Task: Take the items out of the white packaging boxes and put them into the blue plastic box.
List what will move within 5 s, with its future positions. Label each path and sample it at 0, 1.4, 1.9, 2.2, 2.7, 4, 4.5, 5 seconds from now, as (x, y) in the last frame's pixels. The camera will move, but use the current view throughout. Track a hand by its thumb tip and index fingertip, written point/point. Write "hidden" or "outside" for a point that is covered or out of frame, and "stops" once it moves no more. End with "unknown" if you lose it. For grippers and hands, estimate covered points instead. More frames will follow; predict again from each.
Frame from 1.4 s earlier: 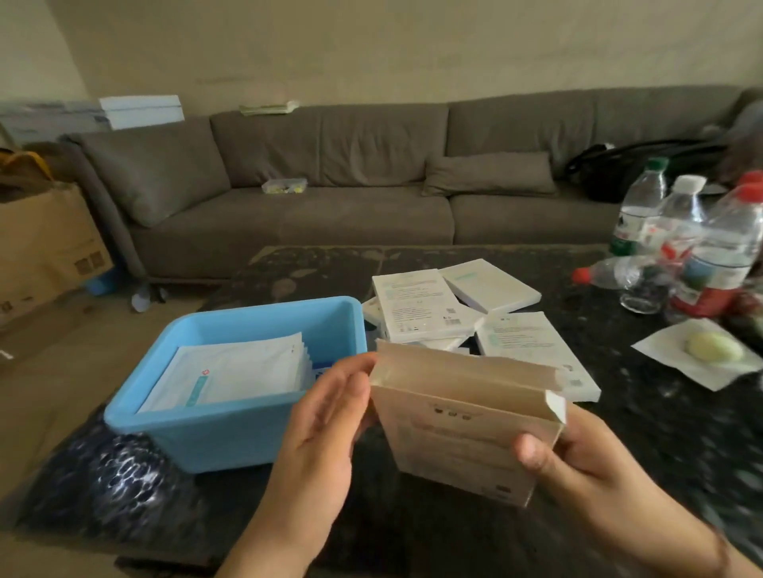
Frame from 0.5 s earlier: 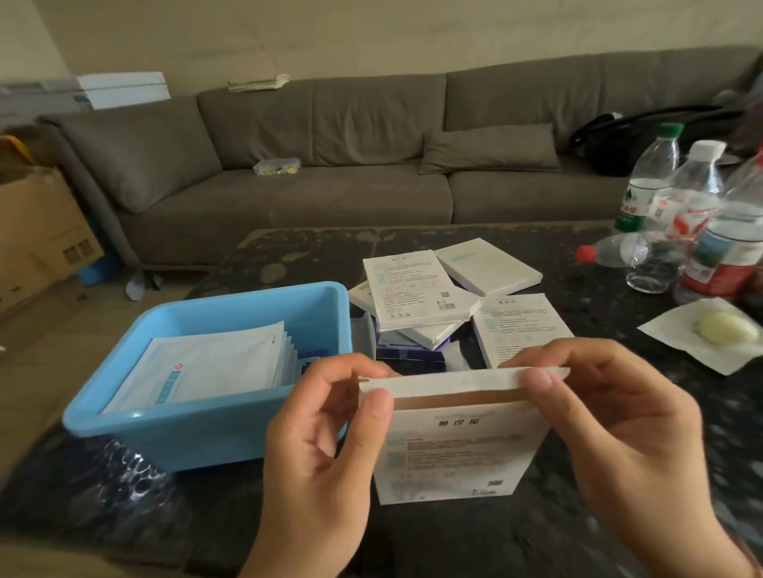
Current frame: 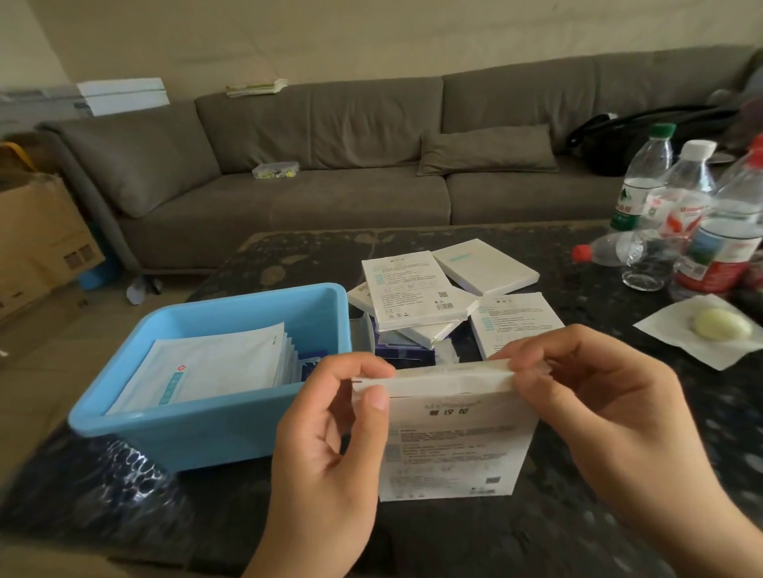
white packaging box: (453, 434) (439, 433) (454, 434) (454, 435) (451, 431) (678, 361) stops
white packaging box: (520, 328) (520, 328) (520, 328) (520, 328) (520, 328) (536, 335) (527, 379) (522, 392)
left hand: (385, 394)/(401, 383) (420, 398)/(410, 387) (465, 415)/(416, 380) (469, 408)/(424, 383) (475, 440)/(417, 396) (484, 442)/(487, 425) (459, 421)/(459, 422) (486, 449)/(471, 401)
right hand: (524, 374)/(513, 377) (466, 425)/(451, 434) (487, 407)/(482, 377) (462, 404)/(453, 405) (460, 445)/(460, 438) (535, 383)/(528, 328) (548, 429)/(530, 399) (570, 395)/(578, 336)

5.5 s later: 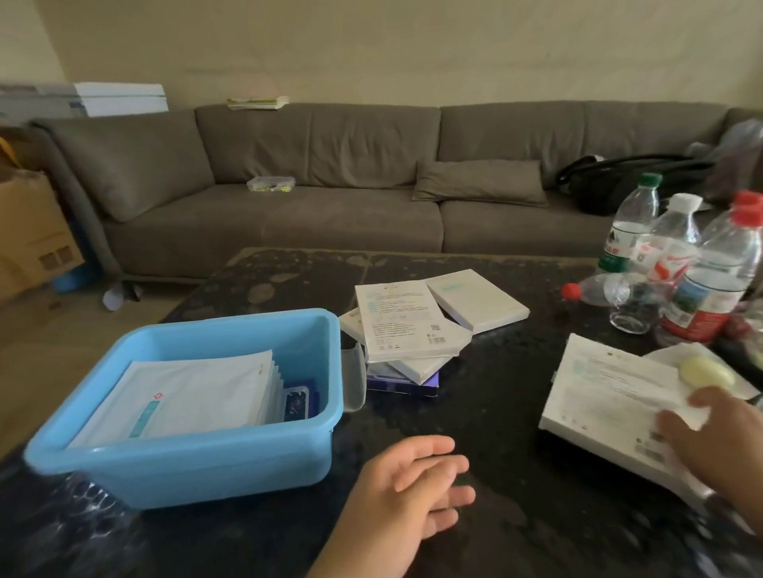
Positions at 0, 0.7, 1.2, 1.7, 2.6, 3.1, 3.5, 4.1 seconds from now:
white packaging box: (626, 405) (637, 420) stops
white packaging box: (476, 299) hidden hidden (481, 490) (483, 519) (481, 533) (457, 553) outside

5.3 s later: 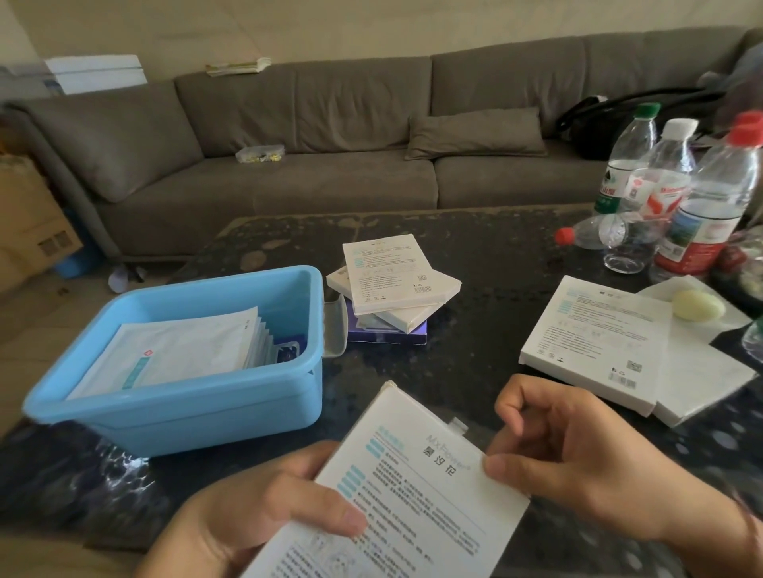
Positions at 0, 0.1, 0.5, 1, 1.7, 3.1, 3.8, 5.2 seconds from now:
white packaging box: (387, 515) (386, 516) (388, 512) (398, 448) (445, 409) (437, 436) (453, 452) (55, 555)
white sachet with teal label: hidden hidden hidden hidden hidden (351, 427) (323, 495) (74, 556)
left hand: (368, 519)/(425, 477) (362, 525)/(416, 480) (360, 524)/(417, 471) (389, 460)/(428, 405) (394, 380)/(410, 375) (361, 421)/(391, 419) (255, 507)/(243, 451) outside/(7, 534)
right hand: (481, 462)/(518, 432) (480, 464)/(516, 434) (487, 434)/(502, 417) (501, 418)/(441, 394) (488, 477)/(471, 405) (487, 459)/(484, 413) outside/(477, 449) outside/(204, 465)

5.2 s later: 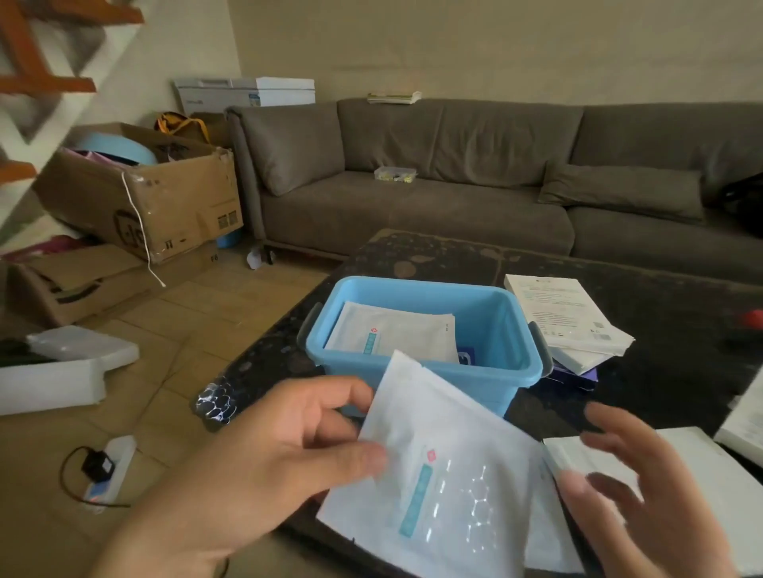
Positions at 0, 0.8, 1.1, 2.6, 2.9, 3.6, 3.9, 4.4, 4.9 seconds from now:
white sachet with teal label: (435, 471) (397, 327) (390, 331) (392, 328) (392, 328) (392, 328) hidden hidden hidden
white sachet with teal label: (551, 524) (551, 524) (551, 524) (551, 524) (478, 493) (470, 411) (432, 309) (395, 322) (393, 329)
left hand: (401, 454)/(400, 438) (336, 343)/(329, 308) (346, 351)/(333, 311) (372, 351)/(344, 324) (410, 391)/(386, 440) (422, 405)/(441, 388) (354, 315)/(334, 288) (332, 342)/(337, 317) (381, 337)/(335, 331)
right hand: (572, 558)/(561, 435) (418, 315)/(419, 297) (406, 328)/(429, 286) (450, 316)/(460, 286) (495, 532)/(476, 517) (539, 408)/(577, 339) (480, 299)/(493, 244) (423, 308)/(428, 285) (413, 319)/(437, 281)

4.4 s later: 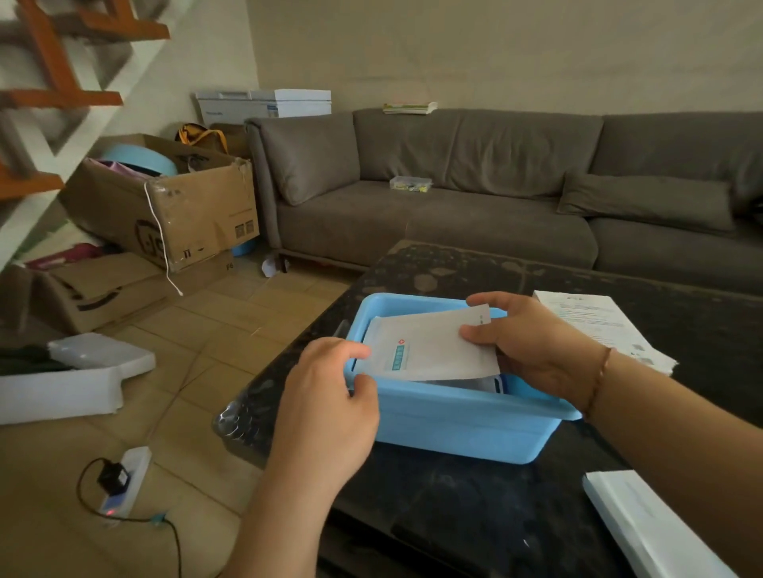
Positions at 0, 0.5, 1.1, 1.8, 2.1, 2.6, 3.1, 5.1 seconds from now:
white packaging box: (656, 530) (656, 530) (656, 530) (656, 530) (656, 530) outside outside (685, 523)
left hand: (365, 367)/(368, 339) (420, 365)/(365, 353) (424, 364)/(381, 337) (425, 362)/(373, 335) (494, 379)/(480, 388) outside/(665, 550) outside/(692, 553) (436, 378)/(464, 381)
right hand: (456, 330)/(459, 304) (446, 342)/(469, 300) (441, 347)/(453, 328) (487, 319)/(483, 295) (602, 352)/(602, 337) outside outside (616, 443)/(611, 342)

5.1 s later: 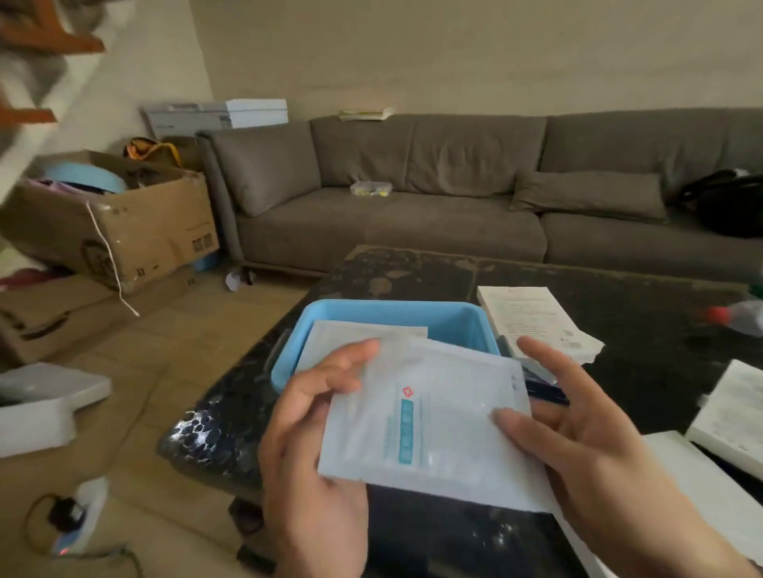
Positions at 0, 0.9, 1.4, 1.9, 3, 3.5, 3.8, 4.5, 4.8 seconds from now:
white packaging box: (691, 495) (691, 495) (691, 495) (691, 495) (682, 499) (692, 497) (693, 503) (667, 512) (688, 499)
white sachet with teal label: (435, 420) (367, 344) (362, 351) stops
white sachet with teal label: hidden hidden hidden hidden hidden hidden (616, 541) (479, 520) (474, 485)
left hand: (336, 377)/(357, 378) (303, 350)/(302, 348) (336, 368)/(320, 362) (340, 368)/(319, 363) (573, 572)/(604, 553) (637, 577)/(652, 556) (619, 543)/(632, 558) (400, 495)/(427, 501) (375, 473)/(389, 470)
right hand: (503, 422)/(507, 330) (391, 331)/(407, 299) (390, 372)/(398, 331) (397, 369)/(401, 304) (612, 564)/outside (646, 554)/(653, 575) (654, 550)/(662, 575) outside (544, 516)/(521, 421)

